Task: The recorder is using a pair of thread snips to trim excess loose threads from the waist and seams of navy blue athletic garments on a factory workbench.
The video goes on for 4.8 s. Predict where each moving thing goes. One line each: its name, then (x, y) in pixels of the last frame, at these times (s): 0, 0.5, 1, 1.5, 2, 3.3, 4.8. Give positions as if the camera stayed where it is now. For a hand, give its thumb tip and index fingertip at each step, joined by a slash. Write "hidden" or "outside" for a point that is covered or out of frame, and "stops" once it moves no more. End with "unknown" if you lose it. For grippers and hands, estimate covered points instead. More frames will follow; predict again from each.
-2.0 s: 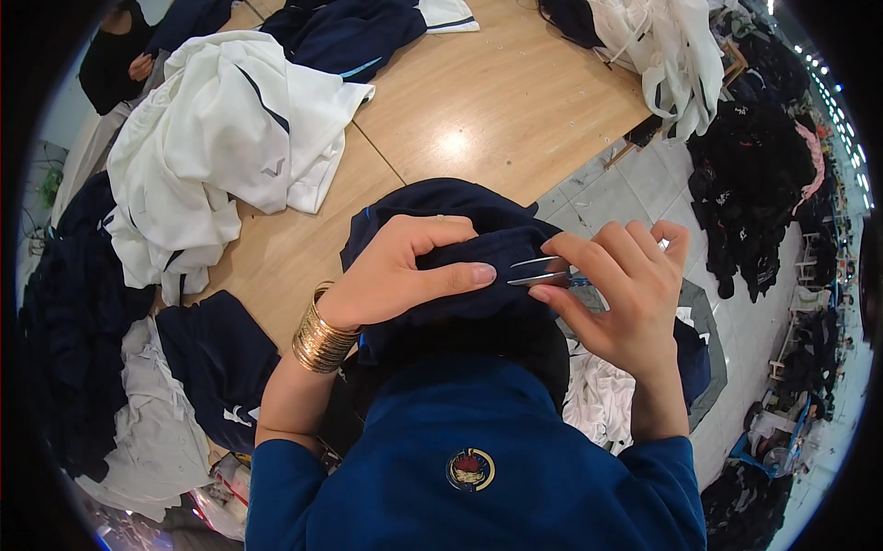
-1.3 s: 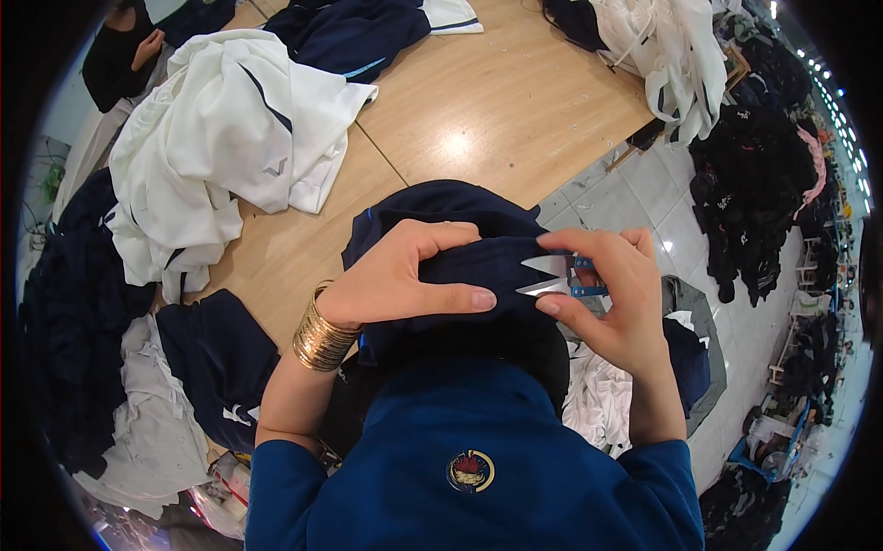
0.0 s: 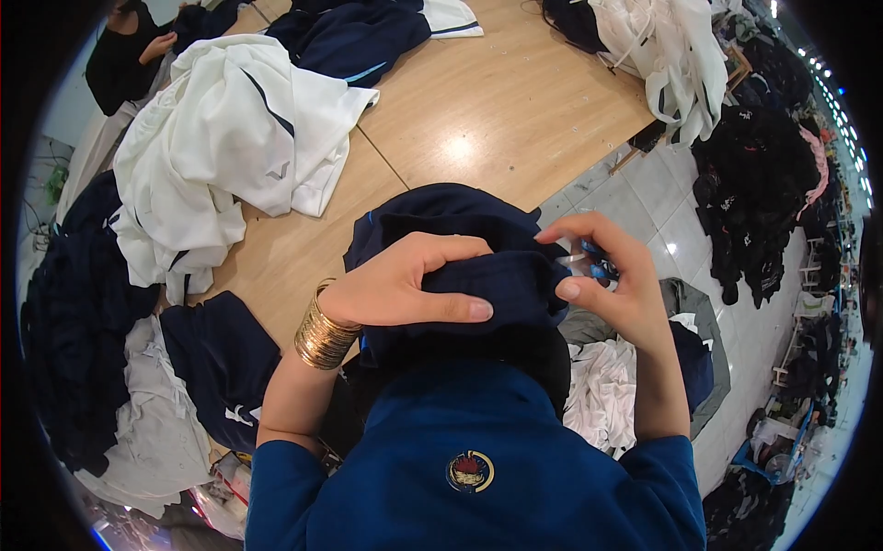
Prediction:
navy shorts with blue stripe: (462, 273) (461, 274) (455, 275) (480, 280) (447, 238) (414, 243) (362, 196)
blue-handled thread snips: (586, 260) (593, 275) (626, 243) (577, 186) (675, 148) (738, 150) outside
left hand: (493, 302)/(493, 280) (403, 273)/(400, 272) (337, 242)/(337, 257) (488, 245)/(471, 238) (264, 158)/(271, 180) (203, 177)/(219, 186) (171, 223)/(198, 212)
right hand: (553, 291)/(557, 250) (565, 312)/(567, 291) (592, 282)/(589, 261) (542, 244)/(535, 217) (634, 211)/(637, 173) (707, 184)/(700, 142) outside

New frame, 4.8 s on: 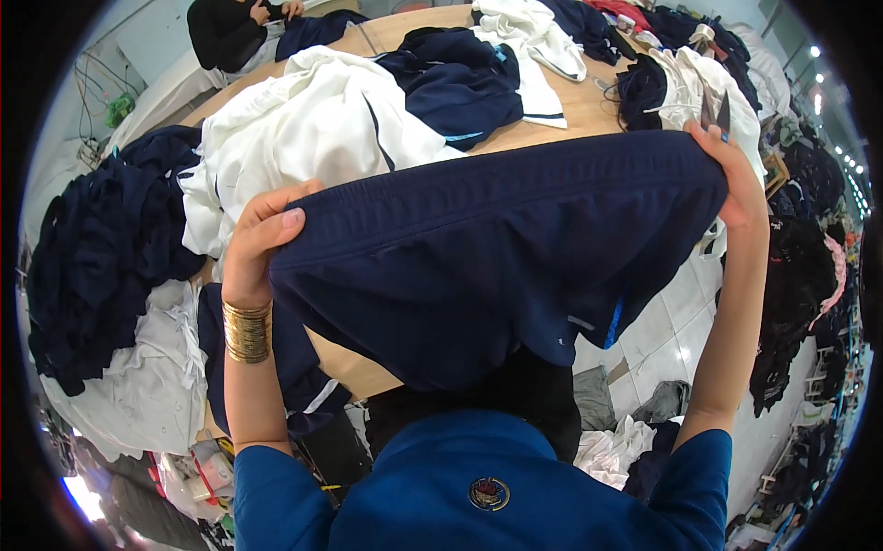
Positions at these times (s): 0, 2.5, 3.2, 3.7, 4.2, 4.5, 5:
navy shorts with blue stripe: (483, 255) (523, 287) (520, 292) (524, 311) (537, 314) stops
blue-handled thread snips: (716, 120) (537, 326) (567, 325) (616, 296) (586, 340) (576, 354) (569, 357)
left hand: (299, 211)/(322, 212) (497, 302)/(489, 289) (503, 312)/(495, 305) (509, 340)/(515, 326) (531, 340)/(532, 333) (534, 334)/(537, 329) (535, 339)/(539, 335)
right hand: (695, 125)/(687, 117) (527, 331)/(545, 320) (534, 320)/(540, 319) (583, 291)/(584, 303) (571, 352)/(585, 334) (559, 365)/(583, 348) (554, 368)/(579, 351)

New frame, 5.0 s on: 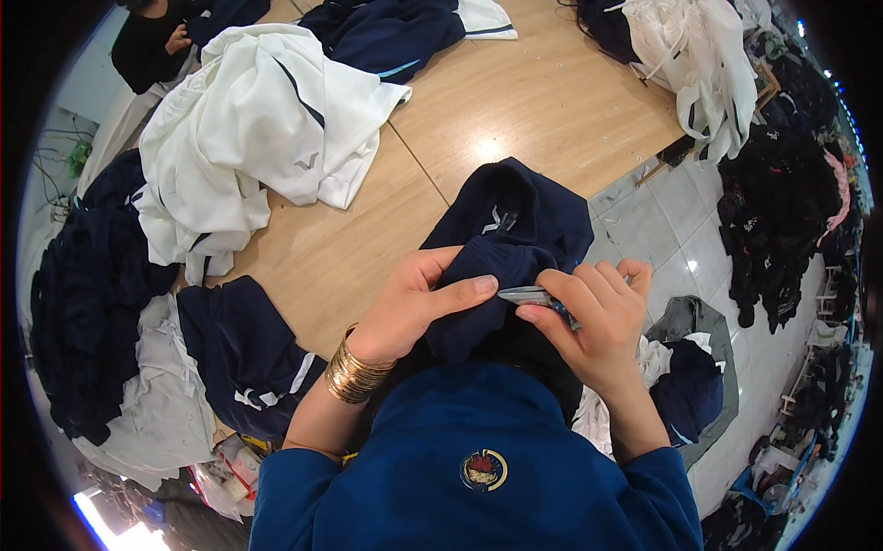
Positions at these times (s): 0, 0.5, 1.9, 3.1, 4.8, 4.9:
navy shorts with blue stripe: (504, 248) (408, 251) (382, 246) (377, 237) (355, 230) (356, 230)
blue-handled thread snips: (538, 296) (601, 250) (559, 202) (554, 247) (507, 300) (514, 304)
left hand: (489, 280)/(498, 273) (243, 222)/(255, 212) (337, 242)/(332, 220) (442, 199)/(436, 200) (433, 216)/(456, 226) (430, 219)/(456, 227)
right hand: (521, 312)/(549, 287) (578, 249)/(595, 231) (545, 206)/(540, 183) (528, 241)/(531, 244) (514, 291)/(499, 268) (521, 293)/(508, 273)

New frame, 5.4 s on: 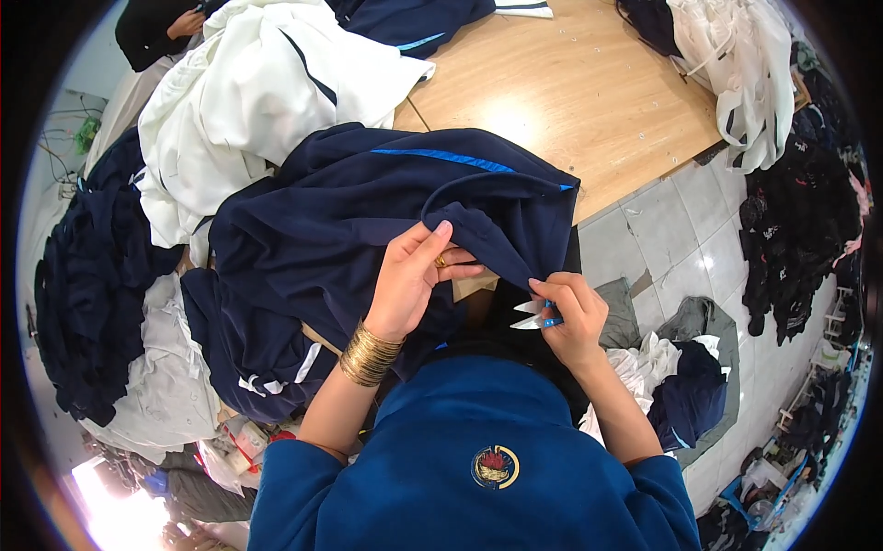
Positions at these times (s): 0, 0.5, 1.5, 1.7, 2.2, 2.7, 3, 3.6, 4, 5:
navy shorts with blue stripe: (370, 220) (385, 207) (390, 205) (386, 204) (392, 208) (393, 208) (388, 207) (402, 196) (401, 227) (381, 224)
blue-handled thread snips: (539, 314) (545, 308) (606, 204) (608, 205) (614, 210) (624, 213) (642, 215) (638, 243) (639, 264) (711, 273)
left hand: (442, 222)/(468, 224) (445, 232)/(441, 232) (474, 200)/(493, 196) (471, 208)/(496, 204) (511, 238)/(519, 234) (497, 229)/(513, 231) (479, 224)/(497, 225) (440, 249)/(460, 244) (513, 238)/(534, 236) (442, 227)/(474, 226)
right hand: (547, 301)/(538, 282) (556, 302)/(547, 287) (570, 216)/(568, 215) unknown

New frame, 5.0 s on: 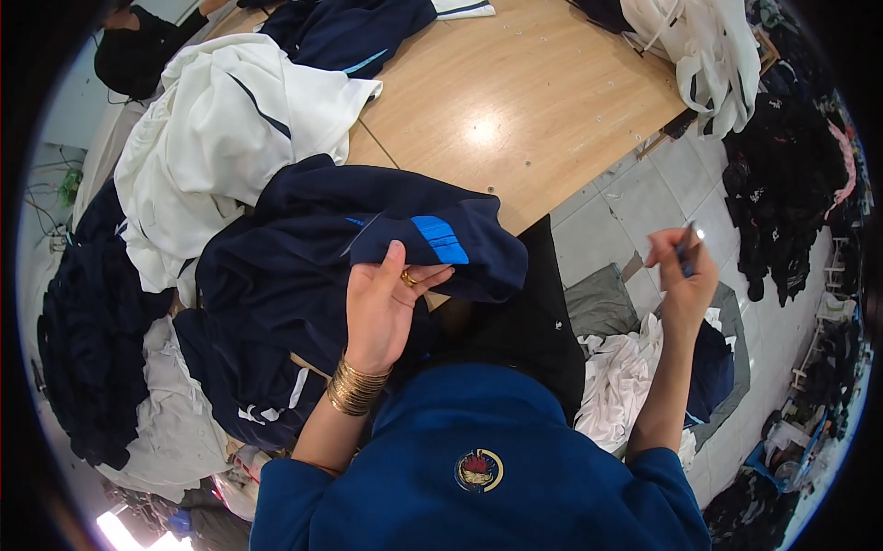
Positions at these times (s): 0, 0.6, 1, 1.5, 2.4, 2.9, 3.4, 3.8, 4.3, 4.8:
blue-handled thread snips: (687, 248) (553, 274) (539, 279) (538, 284) (543, 278) (516, 285) (517, 289) (543, 292) (543, 270) (513, 282)
left hand: (394, 243)/(427, 238) (442, 270)/(447, 254) (468, 287)/(456, 266) (474, 291)/(463, 271) (480, 291)/(468, 268) (472, 285)/(457, 265) (475, 287)/(463, 272) (479, 289)/(474, 276) (446, 270)/(473, 273) (462, 286)/(475, 277)
right hand: (660, 238)/(657, 241) (516, 277)/(525, 235) (518, 291)/(538, 267) (523, 295)/(541, 273) (498, 293)/(503, 288) (503, 303)/(522, 272) (505, 302)/(529, 279) (507, 298)/(519, 282) (513, 289)/(535, 265) (500, 297)/(527, 270)

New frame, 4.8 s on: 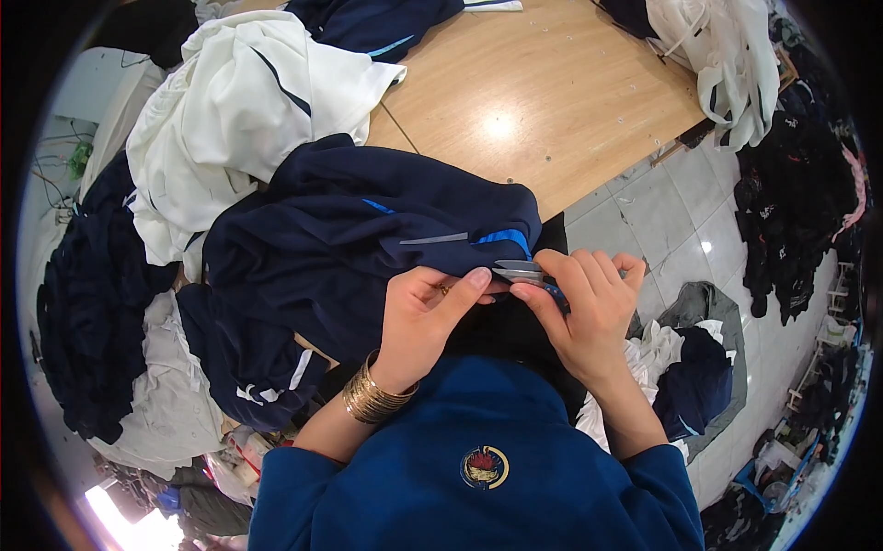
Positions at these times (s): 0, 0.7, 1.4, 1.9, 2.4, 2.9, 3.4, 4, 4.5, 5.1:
navy shorts with blue stripe: (352, 231) (352, 231) (326, 240) (323, 238) (332, 239) (333, 237) (334, 237) (338, 236) (331, 238) (319, 241)
blue-handled thread snips: (530, 274) (564, 277) (576, 221) (579, 252) (553, 280) (582, 258) (541, 252) (529, 254) (559, 238) (523, 261)
left hand: (478, 274)/(492, 266) (456, 248)/(478, 264) (435, 247)/(449, 248) (443, 243)/(463, 246) (462, 243)/(477, 246) (452, 239)/(472, 241) (446, 242)/(465, 241) (448, 245)/(466, 244) (425, 243)/(443, 249) (446, 271)/(449, 270)
right hand: (515, 288)/(544, 262) (529, 270)/(538, 247) (528, 226)/(524, 246) (522, 240)/(532, 224) (512, 260)/(520, 249) (524, 260)/(530, 258) (522, 263)/(542, 241) (510, 270)/(533, 246) (513, 248)/(512, 211) (481, 282)/(491, 279)

